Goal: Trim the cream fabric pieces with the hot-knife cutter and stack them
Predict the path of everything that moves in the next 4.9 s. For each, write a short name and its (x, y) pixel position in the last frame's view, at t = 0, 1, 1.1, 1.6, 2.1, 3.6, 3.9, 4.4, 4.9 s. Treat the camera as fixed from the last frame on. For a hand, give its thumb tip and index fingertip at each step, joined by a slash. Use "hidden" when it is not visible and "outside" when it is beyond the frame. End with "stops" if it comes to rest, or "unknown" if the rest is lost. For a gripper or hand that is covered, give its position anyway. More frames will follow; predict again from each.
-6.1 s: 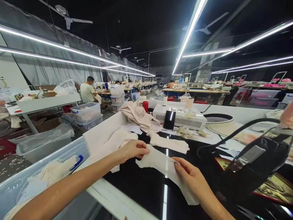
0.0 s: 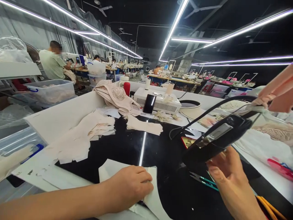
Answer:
cream fabric piece: (130, 180) (121, 177) (121, 177) (119, 177) (118, 176) (118, 176) (117, 176) (112, 164) (122, 164)
black hot-knife cutter: hidden (200, 140) (202, 140) (202, 141) (203, 142) (199, 143) (195, 143) (218, 152) (213, 158)
left hand: (144, 187)/(147, 192) (157, 189)/(158, 188) (157, 189)/(158, 188) (159, 191)/(157, 186) (159, 189)/(156, 184) (157, 187)/(155, 185) (154, 185)/(154, 186) (142, 161)/(147, 161) (157, 185)/(155, 193)

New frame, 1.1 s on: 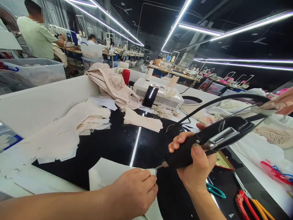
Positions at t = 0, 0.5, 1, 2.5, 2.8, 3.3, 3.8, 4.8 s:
cream fabric piece: (114, 176) (112, 176) (111, 176) (111, 175) (110, 176) (105, 163) (116, 164) (116, 163)
black hot-knife cutter: (208, 142) (209, 144) (210, 144) (208, 146) (202, 145) (234, 160) (235, 169) (238, 171)
left hand: (153, 191)/(154, 189) (155, 192)/(154, 187) (156, 191)/(152, 185) (154, 189)/(152, 187) (151, 187)/(150, 187) (139, 161)/(144, 160) (154, 189)/(151, 197) (155, 185)/(147, 195)
right hand: (190, 141)/(194, 128) (188, 144)/(194, 130) (188, 144)/(195, 129) (185, 146)/(193, 132) (182, 143)/(191, 130) (208, 158)/(214, 141) (207, 169)/(211, 147) (212, 171)/(211, 158)

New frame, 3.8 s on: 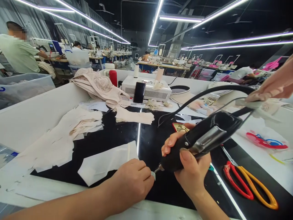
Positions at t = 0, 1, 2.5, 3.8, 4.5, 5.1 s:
black hot-knife cutter: (201, 141) (201, 141) (203, 146) (185, 133) (192, 137) (187, 140)
left hand: (149, 175)/(148, 183) (150, 172)/(145, 182) (148, 171)/(144, 181) (141, 169)/(140, 175) (141, 169)/(140, 175) (143, 170)/(145, 172)
right hand: (179, 146)/(185, 127) (179, 145)/(184, 136) (179, 150)/(184, 145) (164, 137)/(172, 122) (169, 140)/(178, 125) (165, 144)/(173, 128)

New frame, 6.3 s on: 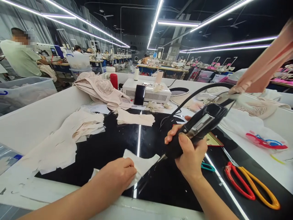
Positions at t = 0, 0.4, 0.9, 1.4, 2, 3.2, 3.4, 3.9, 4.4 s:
cream fabric piece: (123, 176) (131, 186) (130, 181) (128, 182) (127, 184) (127, 177) (126, 177) (126, 179) (126, 180)
black hot-knife cutter: (195, 131) (196, 134) (188, 134) (185, 133) (187, 137) (190, 135) (189, 137) (198, 144) (183, 131)
right hand: (177, 132)/(184, 122) (175, 137)/(184, 125) (168, 136)/(175, 132) (165, 135)/(173, 131) (165, 141)/(174, 133) (170, 139)/(177, 124) (170, 141)/(176, 127) (176, 150)/(181, 133) (165, 135)/(173, 121)

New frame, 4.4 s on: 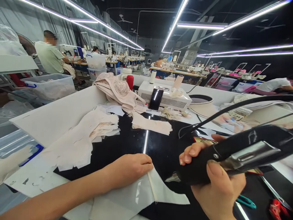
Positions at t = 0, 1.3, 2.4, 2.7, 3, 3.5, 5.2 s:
cream fabric piece: (140, 192) (141, 193) (142, 198) (143, 198) (143, 197) (137, 173) (139, 173)
black hot-knife cutter: (236, 156) (210, 142) (211, 148) (221, 151) (220, 152) (269, 181) (219, 154)
left hand: (144, 167)/(151, 170) (144, 169)/(149, 172) (148, 180)/(155, 182) (149, 180)/(156, 182) (149, 180)/(156, 182) (156, 193)/(165, 194) (157, 192)/(166, 196)
right hand: (207, 156)/(213, 138) (180, 140)/(190, 130) (185, 148)/(194, 135) (193, 152)/(201, 137) (197, 153)/(205, 139) (227, 178)/(238, 158) (194, 154)/(203, 141)

